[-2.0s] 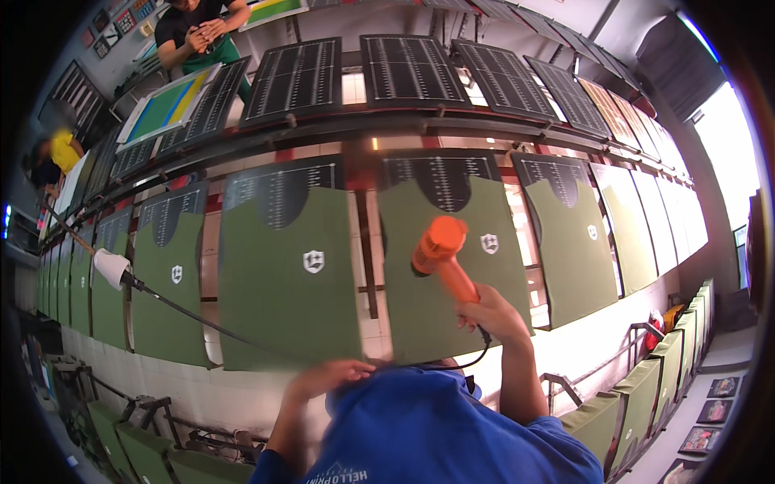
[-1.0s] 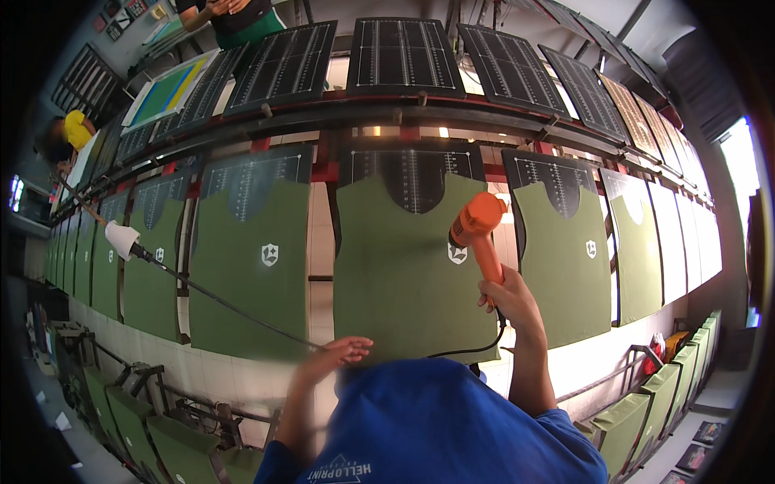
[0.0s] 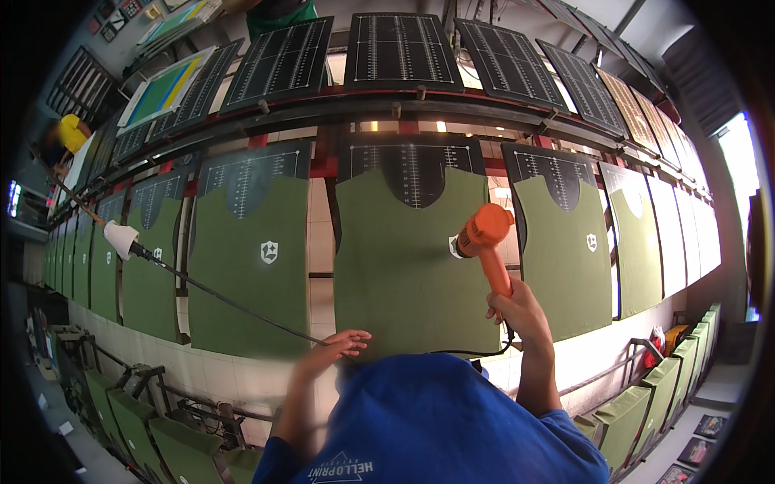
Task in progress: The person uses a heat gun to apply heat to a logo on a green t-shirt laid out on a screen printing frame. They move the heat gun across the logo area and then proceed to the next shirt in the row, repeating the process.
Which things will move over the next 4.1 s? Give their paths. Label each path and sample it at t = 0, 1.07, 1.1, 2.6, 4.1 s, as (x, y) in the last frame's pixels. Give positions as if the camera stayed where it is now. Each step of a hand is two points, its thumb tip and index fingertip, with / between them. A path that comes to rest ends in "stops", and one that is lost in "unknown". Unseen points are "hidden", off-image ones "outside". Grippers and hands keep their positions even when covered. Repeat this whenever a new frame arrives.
orange heat gun: (488, 242) (493, 229) (493, 229) (632, 234) (619, 231)
left hand: (352, 341)/(367, 336) (365, 354)/(378, 348) (365, 353)/(378, 349) (568, 339)/(570, 337) (551, 319)/(546, 309)
right hand: (493, 298)/(491, 286) (495, 280)/(494, 274) (495, 280)/(493, 274) (637, 272)/(631, 270) (626, 269)/(620, 266)

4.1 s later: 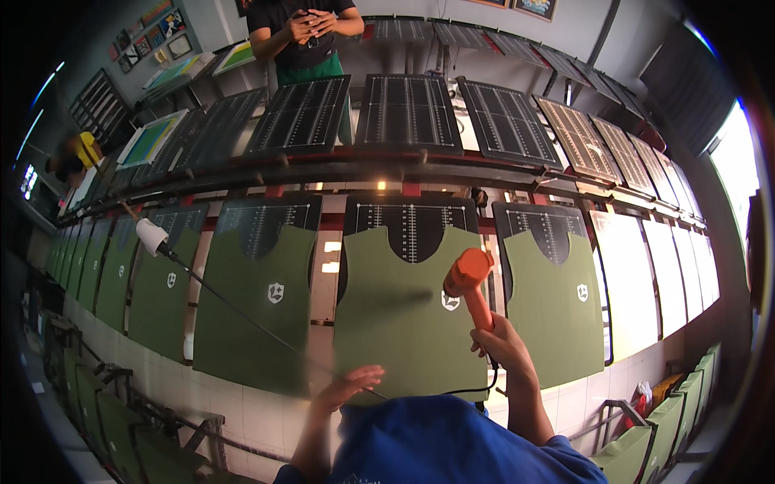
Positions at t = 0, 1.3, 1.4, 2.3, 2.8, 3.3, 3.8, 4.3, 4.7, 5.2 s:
orange heat gun: (471, 283) (478, 295) (478, 296) (486, 292) (482, 283) (468, 279) (473, 291) (482, 290) (478, 277) (590, 291)
left hand: (370, 379)/(379, 368) (287, 352)/(280, 348) (287, 351)/(280, 348) (287, 350)/(280, 347) (288, 352)/(281, 347) (370, 393)/(380, 383) (379, 394)/(388, 385) (385, 394)/(394, 396) (410, 395)/(418, 399) (491, 399)/(494, 400)
right hand: (477, 333)/(476, 329) (481, 344)/(480, 336) (482, 345)/(480, 337) (485, 341)/(483, 332) (481, 332)/(481, 328) (473, 327)/(471, 322) (480, 341)/(478, 334) (481, 339)/(479, 331) (478, 329)/(477, 322) (583, 334)/(579, 330)

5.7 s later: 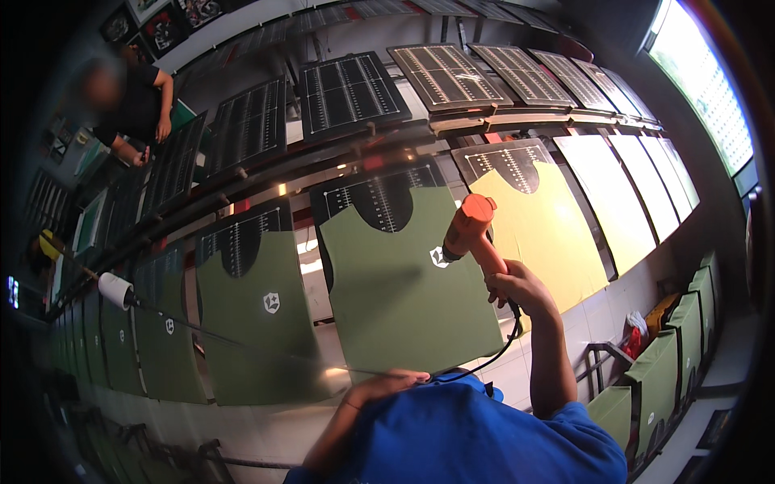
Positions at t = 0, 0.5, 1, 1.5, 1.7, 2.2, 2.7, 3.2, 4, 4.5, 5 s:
orange heat gun: (475, 232) (461, 233) (467, 236) (469, 233) (464, 232) (454, 235) (458, 243) (465, 246) (474, 237) (462, 230) (457, 238)
left hand: (415, 377)/(426, 377) (398, 370)/(398, 370) (484, 400)/(509, 380) (228, 380)/(214, 359) (195, 362)/(187, 351) (270, 332)/(260, 332) (275, 306)/(255, 308) (283, 307)/(262, 304) unknown
right hand: (487, 281)/(487, 278) (475, 280)/(472, 274) (478, 286)/(475, 275) (477, 286)/(474, 276) (474, 283)/(470, 274) (468, 283)/(465, 274) (475, 293)/(472, 285) (481, 298)/(476, 285) (488, 286)/(484, 277) (477, 278)/(472, 269) (471, 284)/(469, 278)

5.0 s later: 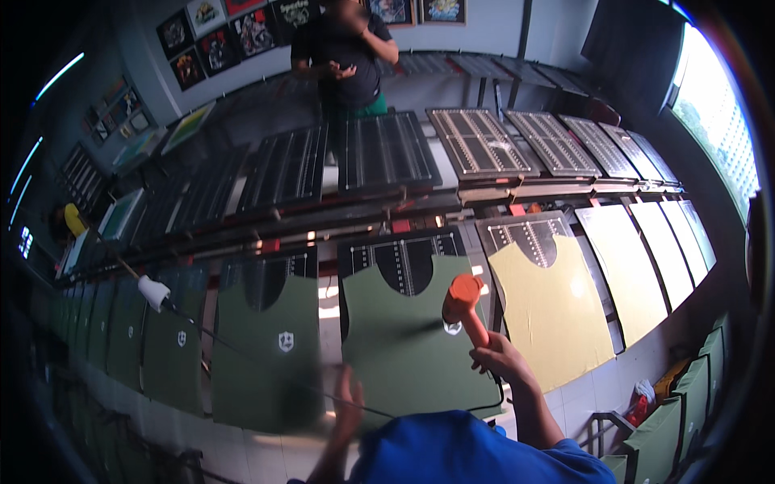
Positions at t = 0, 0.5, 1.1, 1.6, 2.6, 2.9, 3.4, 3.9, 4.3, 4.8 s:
orange heat gun: (465, 307) (483, 318) (580, 302) (612, 274) (607, 265) (607, 267) (608, 269) (603, 266) (594, 264) (597, 270)
left hand: (358, 385)/(346, 370) (411, 421)/(423, 420) (515, 409)/(523, 404) (547, 377)/(546, 377) (533, 383)/(529, 370) (515, 373)/(510, 365) (473, 363)/(470, 360) (472, 361)/(470, 358) (474, 360)/(473, 358) (480, 359)/(479, 358)
right hand: (473, 352)/(472, 346) (484, 367)/(485, 362) (581, 343)/(574, 334) (619, 309)/(614, 307) (615, 300)/(607, 295) (614, 303)/(606, 296) (615, 305)/(608, 298) (611, 302)/(605, 298) (604, 299)/(599, 297) (610, 304)/(604, 302)

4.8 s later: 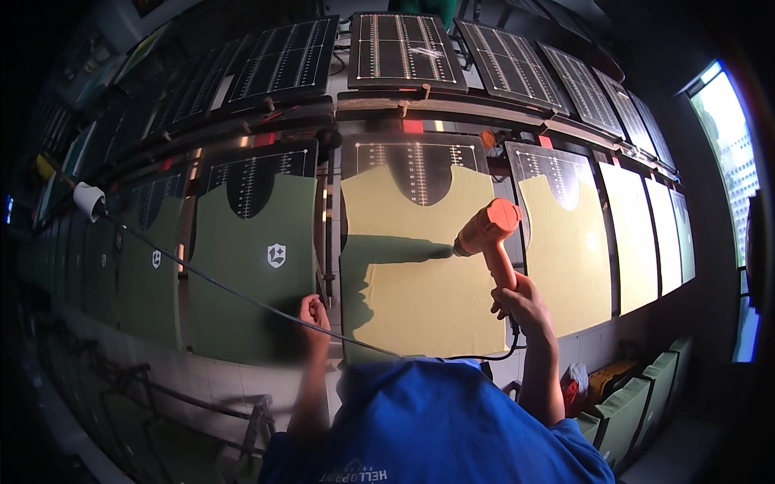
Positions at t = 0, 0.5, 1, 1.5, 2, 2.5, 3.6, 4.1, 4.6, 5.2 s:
orange heat gun: (493, 236) (500, 243) (509, 242) (504, 226) (492, 222) (495, 236) (503, 250) (495, 236) (501, 227) (502, 246)
left hand: (318, 301)/(319, 298) (317, 300)/(317, 297) (318, 299)/(319, 297) (317, 297)/(319, 295) (326, 303)/(328, 300) (358, 340)/(365, 327) (375, 346)/(379, 342) (379, 346)/(383, 345) (380, 346)/(385, 349) (397, 356)/(403, 355)
right hand: (495, 293)/(493, 284) (500, 300)/(498, 288) (507, 294)/(506, 283) (503, 281)/(500, 274) (494, 277)/(492, 272) (495, 291)/(493, 285) (500, 308)/(497, 294) (492, 291)/(490, 282) (496, 282)/(494, 276) (504, 300)/(501, 291)

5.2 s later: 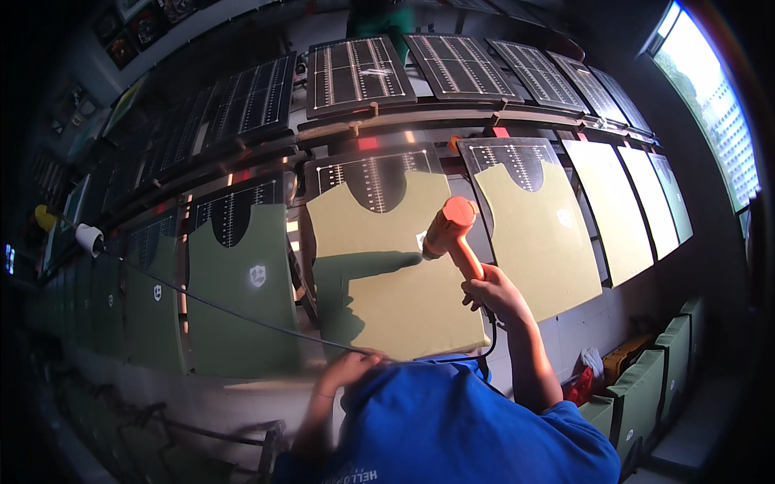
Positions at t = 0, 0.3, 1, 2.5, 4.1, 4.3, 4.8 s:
orange heat gun: (454, 235) (504, 236) (604, 203) (590, 200) (601, 209) (600, 207) (599, 202)
left hand: (378, 357)/(385, 356) (414, 355)/(415, 355) (535, 314)/(533, 317) (493, 278)/(473, 270) stops
right hand: (465, 286)/(463, 278) (512, 288)/(507, 282) (611, 240)/(605, 237) (604, 235)/(595, 231) (612, 244)/(606, 240) (611, 243)/(602, 237) (610, 238)/(600, 232)

